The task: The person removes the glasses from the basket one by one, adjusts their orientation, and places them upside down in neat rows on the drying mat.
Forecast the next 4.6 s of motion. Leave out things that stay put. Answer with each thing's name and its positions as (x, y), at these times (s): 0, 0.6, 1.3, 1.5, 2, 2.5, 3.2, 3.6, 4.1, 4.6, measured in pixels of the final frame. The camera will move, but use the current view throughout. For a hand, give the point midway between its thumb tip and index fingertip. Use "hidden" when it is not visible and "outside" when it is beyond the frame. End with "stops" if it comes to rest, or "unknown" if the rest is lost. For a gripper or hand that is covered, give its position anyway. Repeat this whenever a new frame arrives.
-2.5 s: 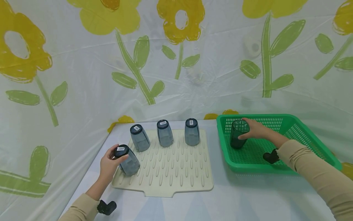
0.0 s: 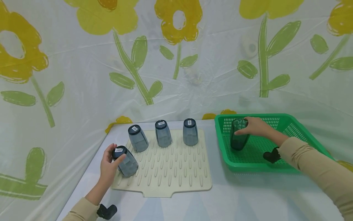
translucent blue-gray glass: (240, 134) (243, 130) (243, 127) (242, 126) (241, 124) (237, 123) (233, 124) (232, 128) (230, 134) (227, 138)
left hand: (118, 149) (115, 141) (124, 133) (130, 132) (145, 133) (161, 136) (174, 138) (179, 142) (186, 144) (192, 147)
right hand: (239, 126) (242, 122) (242, 116) (242, 116) (241, 113) (238, 111) (237, 113) (239, 117) (240, 124) (238, 128)

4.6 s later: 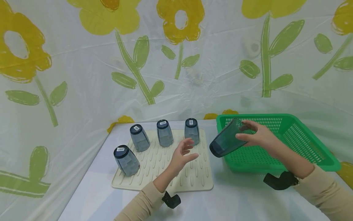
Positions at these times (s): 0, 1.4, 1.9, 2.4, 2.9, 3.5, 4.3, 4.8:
translucent blue-gray glass: (228, 138) (224, 145) (223, 143) (221, 139) (219, 137) (217, 137) (215, 138) (210, 137)
left hand: (194, 146) (211, 150) (211, 145) (207, 139) (203, 136) (198, 134) (198, 131) (195, 130)
right hand: (240, 128) (240, 137) (238, 137) (234, 133) (232, 134) (232, 136) (228, 142) (230, 139)

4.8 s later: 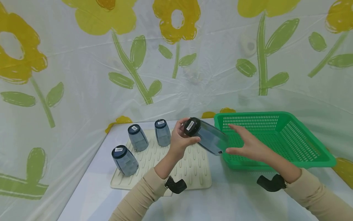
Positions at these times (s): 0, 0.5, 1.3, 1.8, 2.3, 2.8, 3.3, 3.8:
translucent blue-gray glass: (207, 136) (198, 135) (183, 141) (172, 145) (164, 150) (160, 151) stops
left hand: (193, 129) (187, 128) (176, 133) (167, 137) (160, 142) (157, 143) stops
right hand: (227, 137) (234, 137) (243, 138) (246, 141) (247, 143) (248, 148) unknown

